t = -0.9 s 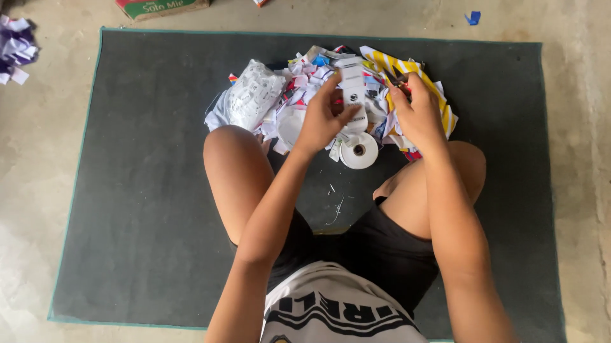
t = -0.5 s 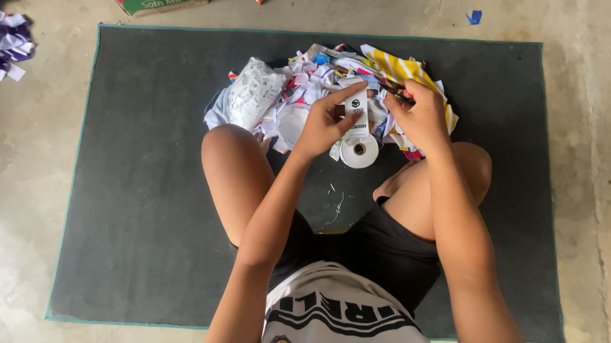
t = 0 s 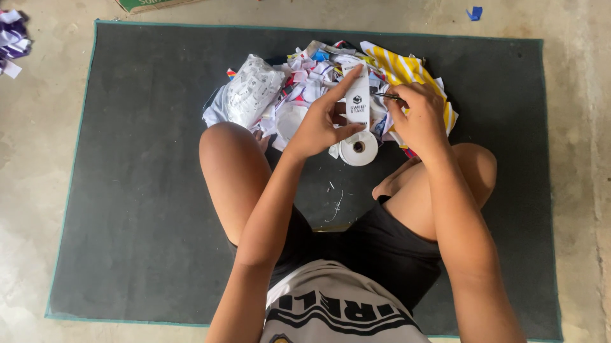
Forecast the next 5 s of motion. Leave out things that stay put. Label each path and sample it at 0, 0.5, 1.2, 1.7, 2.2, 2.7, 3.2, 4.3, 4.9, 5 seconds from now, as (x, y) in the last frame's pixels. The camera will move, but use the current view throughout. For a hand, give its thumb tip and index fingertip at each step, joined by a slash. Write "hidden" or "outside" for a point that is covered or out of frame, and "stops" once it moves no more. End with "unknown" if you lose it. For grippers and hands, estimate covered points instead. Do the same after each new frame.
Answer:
white printed label strip: (357, 103) (363, 100) (354, 97) (349, 100) (347, 88) (349, 94) (355, 112) (372, 107) (396, 111) (395, 113)
small dark thread snips: (390, 96) (400, 107) (399, 92) (393, 102) (389, 97) (390, 83) (389, 91) (401, 104) (414, 117) (417, 117)
left hand: (364, 126)/(358, 68) (364, 130)/(365, 71) (360, 115)/(358, 74) (364, 116)/(358, 80) (337, 102)/(356, 85) (352, 109)/(359, 71) (359, 101)/(369, 84) (377, 125)/(380, 90) (394, 128)/(402, 91) (395, 129)/(403, 92)
right hand: (385, 98)/(387, 93) (373, 109)/(373, 99) (389, 89)/(392, 88) (382, 97)/(401, 107) (384, 99)/(399, 99) (392, 91)/(405, 87) (389, 97)/(402, 92) (403, 97)/(412, 108) (419, 113)/(427, 120) (421, 109)/(431, 121)

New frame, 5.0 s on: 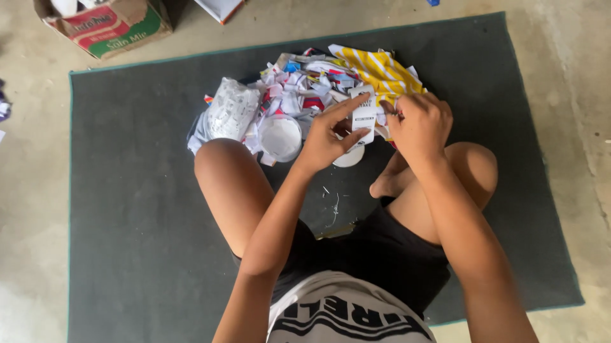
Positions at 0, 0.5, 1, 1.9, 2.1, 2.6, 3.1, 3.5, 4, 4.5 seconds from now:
white printed label strip: (363, 115) (337, 115) (329, 109) (334, 110) stops
small dark thread snips: (388, 113) (366, 93) (360, 98) (354, 102) (354, 102) (354, 102) (353, 102) (352, 102) (352, 103) hidden
left hand: (366, 130)/(366, 94) (342, 126)/(340, 96) (334, 121)/(329, 91) (338, 125)/(331, 90) stops
right hand: (390, 105)/(402, 115) (376, 94)/(384, 92) (359, 88)/(370, 99) (357, 89)/(363, 100) (354, 88)/(363, 101) (354, 89)/(362, 101) (351, 86)/(363, 101) (348, 85)/(361, 101) (356, 90)/(362, 102) (360, 92)/(361, 103)

